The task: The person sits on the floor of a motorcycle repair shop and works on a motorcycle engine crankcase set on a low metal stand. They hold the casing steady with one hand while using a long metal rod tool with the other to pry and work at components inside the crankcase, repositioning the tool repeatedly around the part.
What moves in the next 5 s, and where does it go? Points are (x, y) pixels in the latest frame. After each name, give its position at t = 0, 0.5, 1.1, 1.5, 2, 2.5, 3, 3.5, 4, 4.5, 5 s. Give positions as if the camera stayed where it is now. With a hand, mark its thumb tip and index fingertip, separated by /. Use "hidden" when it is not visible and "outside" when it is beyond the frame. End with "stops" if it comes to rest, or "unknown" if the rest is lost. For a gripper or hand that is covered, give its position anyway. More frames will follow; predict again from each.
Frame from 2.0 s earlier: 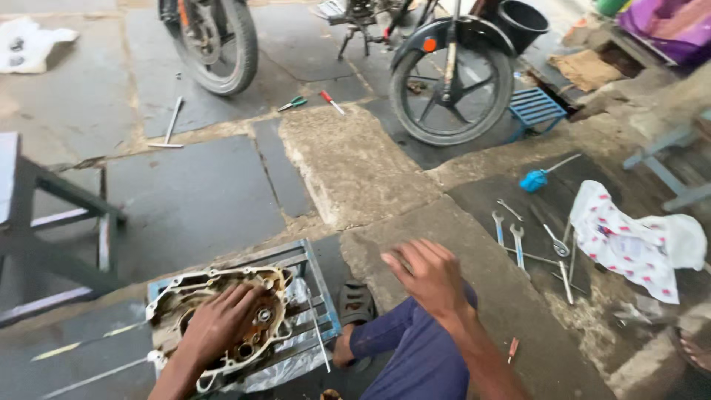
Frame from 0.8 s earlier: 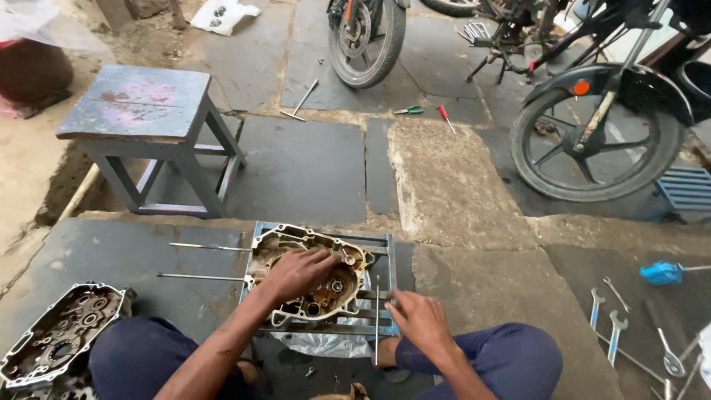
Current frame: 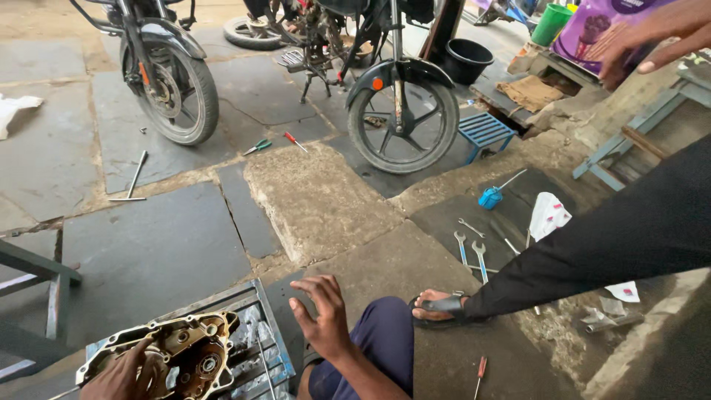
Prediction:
open crankcase half with two long studs: (167, 361) (165, 350) (166, 343) (158, 364) (157, 377) (158, 375) (155, 377) (151, 377) (146, 376) (151, 375) (155, 382)
left hand: (163, 351)/(154, 317) (147, 356)/(138, 322) (146, 346)/(136, 313) (137, 355)/(127, 324) (133, 354)/(126, 331) (127, 356)/(121, 335) (122, 357)/(113, 335) (122, 354)/(119, 326) (95, 366)/(73, 341) (159, 349)/(154, 332) (191, 352)/(181, 326)
right hand: (294, 300)/(297, 286) (488, 328)/(487, 299) outside/(629, 343) outside/(682, 374) outside (529, 239)/(570, 179) (442, 152)/(458, 104) (323, 234)/(328, 207) (263, 329)/(271, 321) (259, 394)/(265, 365) (269, 382)/(272, 364)

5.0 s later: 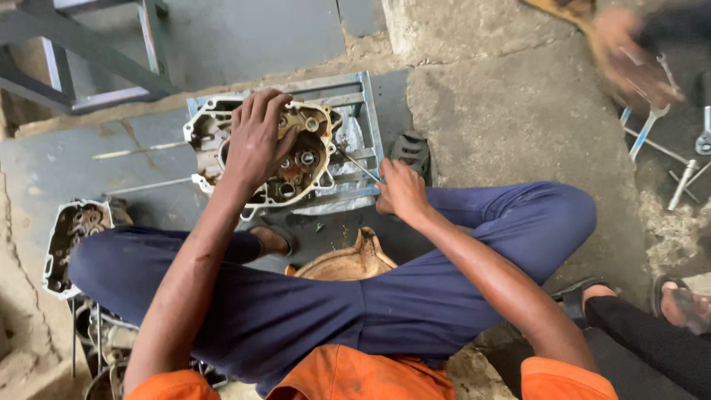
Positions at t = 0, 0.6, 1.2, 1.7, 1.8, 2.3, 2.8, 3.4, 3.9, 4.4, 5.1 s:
long thin metal rod tool: (367, 172) (374, 141) (373, 151) (369, 146) (368, 146) (369, 145) (372, 144) (371, 142) (365, 145) stops
left hand: (297, 131)/(287, 98) (343, 199)/(320, 117) (342, 199)/(315, 120) (342, 199)/(315, 120) (342, 200)/(314, 120) (341, 197)/(314, 121) (341, 199)/(316, 121) (327, 198)/(315, 125) (326, 199)/(315, 128) stops
right hand: (370, 182)/(377, 167) (388, 155)/(378, 134) (390, 163)/(376, 147) (388, 159)/(376, 143) (389, 159)/(376, 145) (390, 156)/(377, 144) (391, 155)/(378, 143) (391, 156)/(377, 144) (386, 156)/(372, 146) (381, 162)/(368, 151) (373, 160)/(361, 147)

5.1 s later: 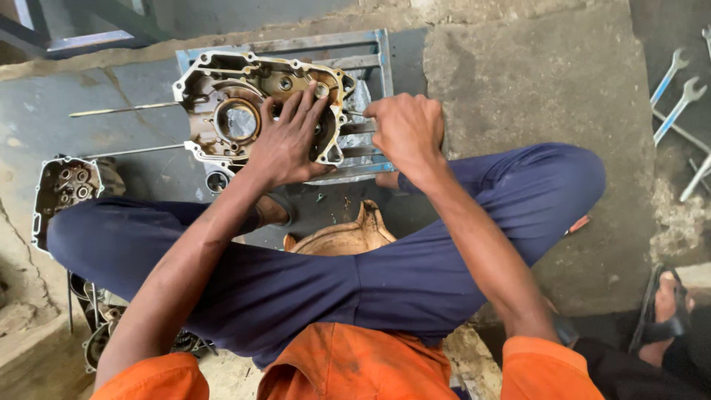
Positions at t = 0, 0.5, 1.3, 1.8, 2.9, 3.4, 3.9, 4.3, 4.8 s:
long thin metal rod tool: (371, 116) (368, 115) (381, 113) (388, 136) (389, 156) (385, 130) (385, 145) (395, 131) (383, 141)
left hand: (326, 173)/(321, 94) (331, 176)/(325, 96) (329, 173)/(323, 94) (331, 172)/(324, 92) (336, 171)/(325, 93) (339, 170)/(326, 90) stops
right hand: (382, 130)/(370, 114) (372, 125)/(359, 116) (394, 124)/(383, 111) (410, 145)/(399, 137) (412, 170)/(392, 153) (410, 155)/(390, 135) (409, 156)/(387, 143) (415, 150)/(395, 132) (400, 157)/(388, 141)

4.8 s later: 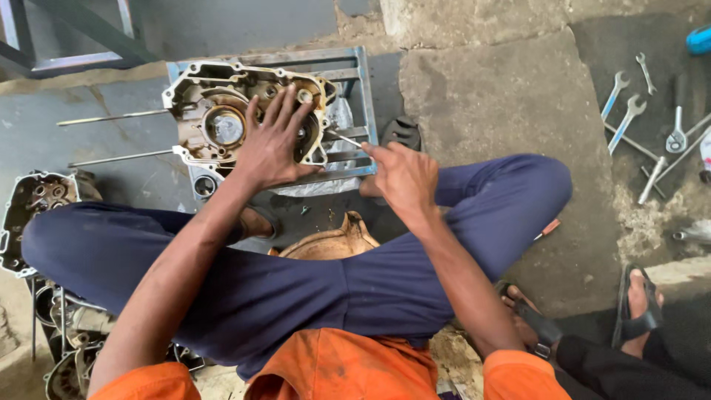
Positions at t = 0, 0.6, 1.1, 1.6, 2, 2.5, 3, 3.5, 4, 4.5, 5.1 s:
long thin metal rod tool: (361, 146) (360, 145) (362, 141) (354, 142) (355, 144) (357, 145) (368, 148) (358, 156) (355, 144) (354, 137) (358, 128)
left hand: (323, 174)/(307, 100) (318, 174)/(303, 94) (321, 170)/(304, 92) (320, 168)/(306, 94) (319, 169)/(308, 95) (322, 168)/(305, 96) (320, 169)/(306, 96) (321, 169)/(306, 97) (320, 162)/(299, 90) (316, 167)/(295, 88) (315, 170)/(283, 89)
right hand: (378, 160)/(366, 145) (381, 163)/(364, 143) (379, 154)/(364, 137) (366, 159)/(354, 136) (375, 162)/(359, 141) (375, 162)/(361, 143) (387, 163)/(377, 150) (380, 168)/(368, 154) (377, 158)/(358, 141) (370, 154)/(352, 136) (387, 133)/(362, 123)

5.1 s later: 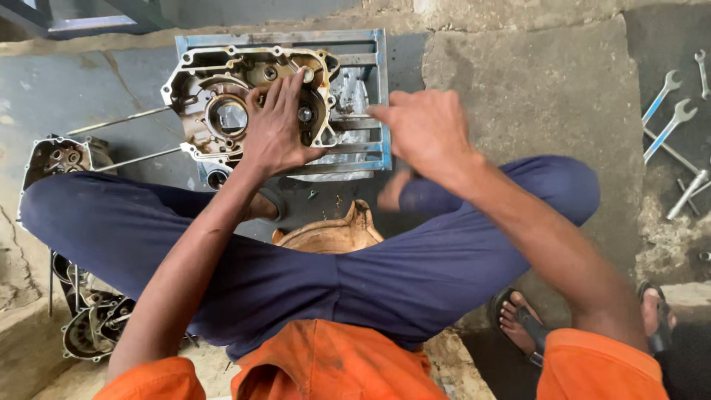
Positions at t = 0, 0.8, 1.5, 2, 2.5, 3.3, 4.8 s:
long thin metal rod tool: (370, 116) (372, 136) (368, 131) (367, 135) (364, 142) (383, 129) (381, 130)
right hand: (401, 125)/(375, 111) (398, 151)/(381, 128) (375, 134)/(366, 129) (377, 138)/(371, 129) (364, 140)/(361, 131) (398, 145)/(394, 132) (388, 135)/(381, 128)

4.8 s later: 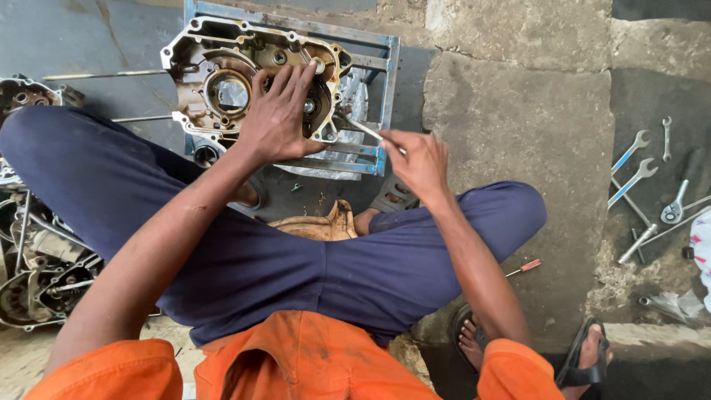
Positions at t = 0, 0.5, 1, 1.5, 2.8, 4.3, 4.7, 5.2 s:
long thin metal rod tool: (378, 137) (379, 137) (386, 121) (381, 102) (383, 73) (382, 79) stops
right hand: (383, 143)/(378, 135) (388, 144)/(385, 138) (397, 133)/(396, 120) (394, 117)/(390, 103) (396, 81)/(394, 71) (397, 82)/(396, 74) (390, 82)/(389, 74) (396, 84)/(395, 76)

